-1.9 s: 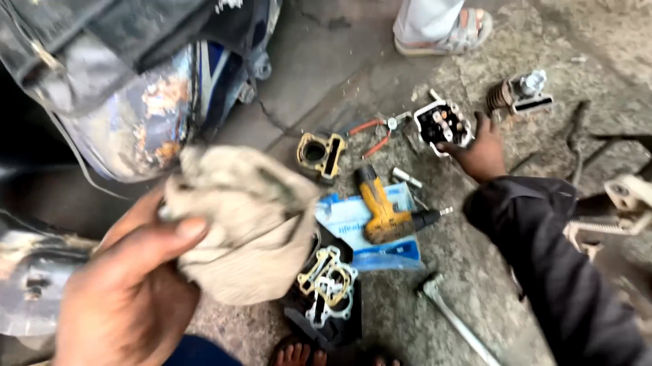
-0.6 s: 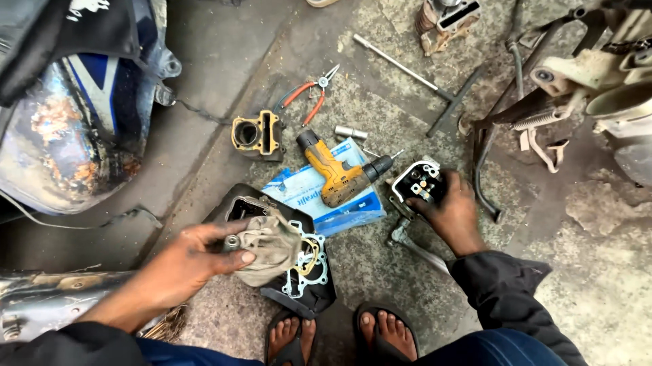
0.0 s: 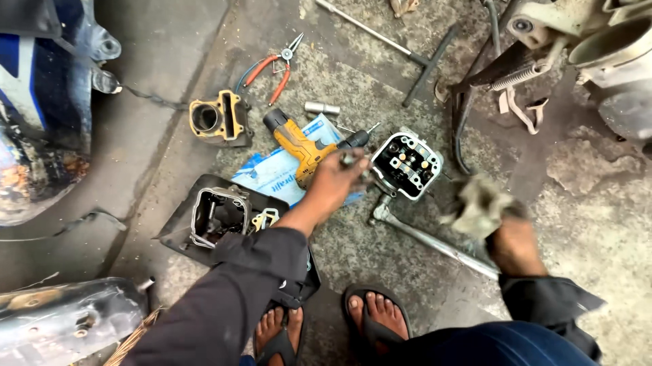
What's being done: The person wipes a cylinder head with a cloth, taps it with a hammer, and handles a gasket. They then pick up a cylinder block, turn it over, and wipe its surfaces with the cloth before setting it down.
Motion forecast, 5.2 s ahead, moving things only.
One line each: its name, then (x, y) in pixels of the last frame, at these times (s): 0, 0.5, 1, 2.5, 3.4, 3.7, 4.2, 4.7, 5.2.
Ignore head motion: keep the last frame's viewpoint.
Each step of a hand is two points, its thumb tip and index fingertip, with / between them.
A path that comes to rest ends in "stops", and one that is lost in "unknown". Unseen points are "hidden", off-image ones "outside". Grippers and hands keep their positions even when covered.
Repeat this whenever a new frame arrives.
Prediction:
dirty beige cloth: (481, 206) (477, 191) (487, 183) (463, 184) (476, 193) (484, 183) (483, 192) (466, 204) (478, 197)
silver cylinder head: (406, 164) (410, 164) (409, 163) (409, 168) (416, 171) (428, 167) (427, 174) (413, 190) (423, 171)
steel ball-peen hammer: (433, 242) (433, 242) (433, 242) (433, 242) (463, 254) (451, 252) (517, 260) (495, 267) (511, 282)
steel socket: (348, 159) (430, 175) (458, 182) hidden hidden hidden hidden hidden hidden
left hand: (367, 166)/(368, 158) (432, 183)/(431, 165) (449, 192)/(452, 175) (458, 217)/(460, 164) (460, 205)/(468, 182) (462, 202)/(471, 181) (460, 208)/(471, 187) (445, 211)/(454, 198) (448, 212)/(465, 205)
right hand: (485, 204)/(475, 195) (490, 190)/(497, 177) (486, 195)/(491, 165) (463, 204)/(489, 175) (457, 262)/(462, 244) (453, 271)/(457, 249) (507, 276)/(489, 274) (490, 272)/(490, 268) (505, 288)/(489, 296)

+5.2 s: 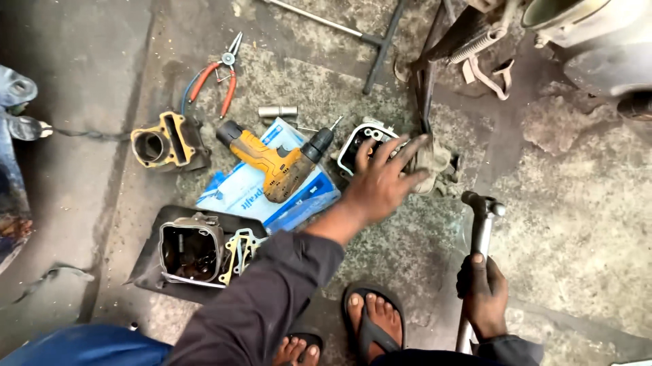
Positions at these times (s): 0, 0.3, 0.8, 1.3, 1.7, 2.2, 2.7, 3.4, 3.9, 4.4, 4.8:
dirty beige cloth: (436, 168) (429, 183) (428, 193) (417, 206) (435, 181) (445, 151) (438, 148) (442, 158) (442, 161) (443, 182) (427, 202)
silver cylinder head: (372, 153) (380, 146) (380, 146) (380, 146) (380, 146) (383, 137) (375, 137) (380, 145) (382, 151) (387, 158) (375, 143)
steel ball-peen hammer: (479, 249) (473, 247) (474, 271) (474, 271) (474, 271) (462, 234) (452, 229) (502, 220) (486, 242) (469, 265) (475, 294)
left hand: (409, 187)/(424, 178) (404, 215)/(417, 214) (399, 236)/(417, 233) (394, 239)/(412, 234) (413, 194)/(426, 188) (425, 174)/(434, 156) (426, 174)/(433, 153) (426, 179)/(431, 160) (419, 188)/(439, 180) (404, 206)/(430, 212) (411, 231)/(430, 233)
right hand: (477, 254)/(463, 264) (470, 255)/(470, 270) (442, 183)/(447, 168) (408, 163)/(412, 146) (454, 161)/(460, 141) (463, 230)/(475, 212) (448, 244)/(464, 223) (487, 227)/(479, 216) (483, 250)/(495, 244) (460, 272)/(479, 263) (428, 182)/(431, 165)

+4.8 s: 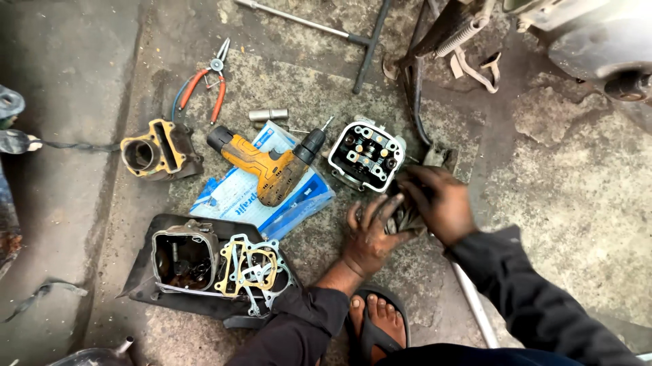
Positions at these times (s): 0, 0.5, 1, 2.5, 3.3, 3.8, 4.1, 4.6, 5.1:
dirty beige cloth: (413, 206) (396, 220) (391, 286) (414, 177) (410, 191) (401, 187) (416, 197) (416, 192) (393, 223)
silver cylinder head: (367, 156) (367, 156) (367, 156) (366, 160) (363, 173) (355, 177) (367, 179) (364, 153) (364, 153)
steel ball-peen hammer: (473, 300) (473, 300) hidden (475, 273) (480, 226) (456, 221) (491, 263) (468, 261) (464, 265)
left hand: (398, 236)/(417, 236) (389, 260)/(404, 255) (376, 298)/(387, 286) (409, 186)/(405, 166) (406, 199)/(402, 176) (399, 203)/(397, 180) (395, 214)/(405, 199) (395, 221)/(410, 223) (399, 267)/(409, 269)
right hand: (409, 185)/(411, 170) (379, 173)/(381, 166) (196, 278)/(172, 274) (465, 287)/(470, 273) (462, 229)/(458, 221) (450, 240)/(452, 224) (467, 258)/(476, 255) (459, 267)/(476, 261) (383, 173)/(386, 151)

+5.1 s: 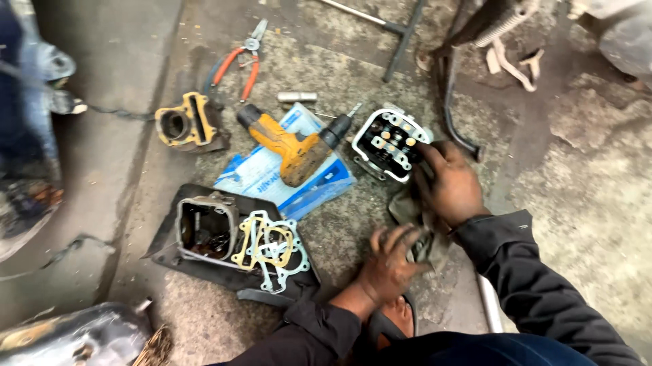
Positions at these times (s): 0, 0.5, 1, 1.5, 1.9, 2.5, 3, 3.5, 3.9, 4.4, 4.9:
dirty beige cloth: (418, 222) (415, 260) (390, 271) (429, 236) (468, 211) (408, 164) (386, 139) (397, 130) (439, 126) (434, 120) (419, 122)
steel ball-peen hammer: (490, 303) (490, 303) (490, 303) (490, 303) (490, 303) (490, 303) (490, 303) (490, 303) (494, 297) (499, 290) (514, 281)
dark valve spring: hidden (397, 178) (156, 248) hidden hidden hidden hidden hidden hidden hidden hidden
left hand: (420, 267)/(430, 270) (418, 307)/(436, 301) (391, 300)/(397, 291) (410, 262)/(423, 247) (440, 228)/(461, 222) (370, 162)/(388, 144) (366, 135)/(370, 115) (379, 130)/(384, 110) (392, 126)/(402, 102) (391, 120)/(392, 100) (386, 122)/(380, 100)
right hand: (414, 170)/(419, 147) (392, 190)/(392, 168) (181, 262)/(161, 257) (459, 159)/(469, 142) (453, 227)/(473, 191) (420, 193)/(428, 172) (392, 190)/(401, 141) (407, 183)/(417, 134) (482, 132)/(489, 103) (513, 193)/(535, 167) (502, 275)/(516, 261)

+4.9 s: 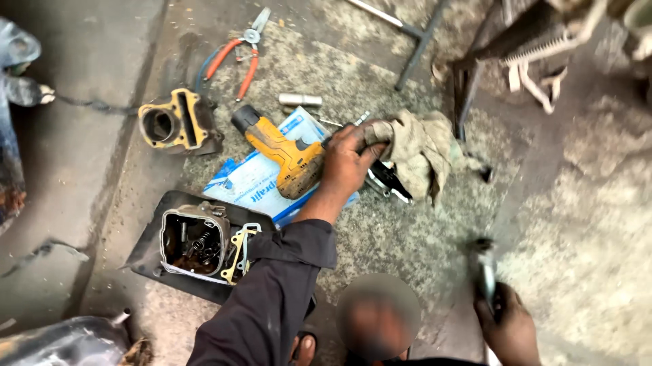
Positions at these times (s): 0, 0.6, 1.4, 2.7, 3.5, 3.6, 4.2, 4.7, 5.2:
dirty beige cloth: (420, 150) (404, 158) (405, 158) (386, 155) (389, 171) (400, 158) (432, 154) (429, 150) (410, 147)
steel ball-peen hammer: (488, 290) (480, 154) (520, 186) (509, 223) (412, 202) (447, 166) (543, 259) (527, 276) (535, 278)
left hand: (385, 145)/(381, 121) (387, 146)/(384, 126) (387, 145)/(379, 128) (385, 147)/(375, 130) (376, 147)/(367, 148) (383, 149)/(372, 150) (401, 131)/(393, 150) (374, 121)/(395, 129) (358, 124)/(389, 138)
right hand: (482, 299)/(495, 286) (437, 172)/(439, 121) (479, 192)/(489, 141) (475, 221)/(490, 181) (395, 207)/(391, 170) (416, 194)/(425, 148) (527, 264)/(555, 243) (520, 272)/(538, 247) (446, 171)/(451, 143)

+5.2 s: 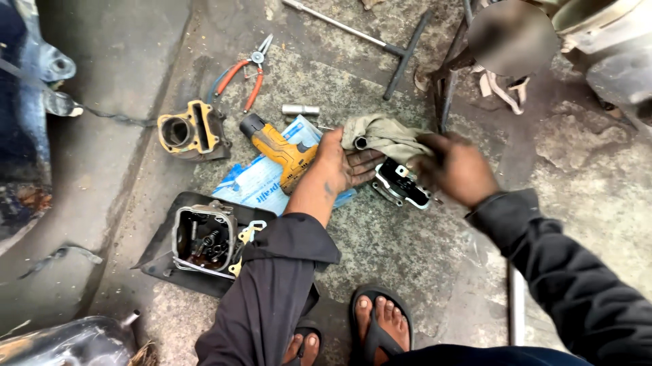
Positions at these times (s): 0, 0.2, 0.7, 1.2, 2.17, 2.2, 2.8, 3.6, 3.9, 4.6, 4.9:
dirty beige cloth: (387, 137) (388, 127) (385, 120) (375, 136) (309, 175) (309, 176) (314, 182) stops
dark valve spring: hidden hidden hidden hidden hidden hidden (469, 150) (433, 189) (361, 206) (204, 245) hidden
left hand: (345, 128)/(372, 138) (344, 131)/(371, 141) (347, 130)/(373, 140) (379, 171)/(368, 150) (339, 215)/(345, 211) (340, 215)/(347, 210) (371, 224)/(388, 233) (385, 182)/(380, 175) (351, 208)/(345, 198) (214, 253)/(194, 236) (212, 261)/(191, 249)
right hand: (420, 158)/(424, 136) (437, 126)/(435, 113) (446, 118)/(440, 97) (405, 161)/(389, 166) (380, 160)/(389, 149) (380, 160)/(389, 148) (481, 164)/(476, 143) (438, 201)/(441, 180) (366, 215)/(363, 180) (412, 224)/(452, 160) (403, 220)/(445, 161)

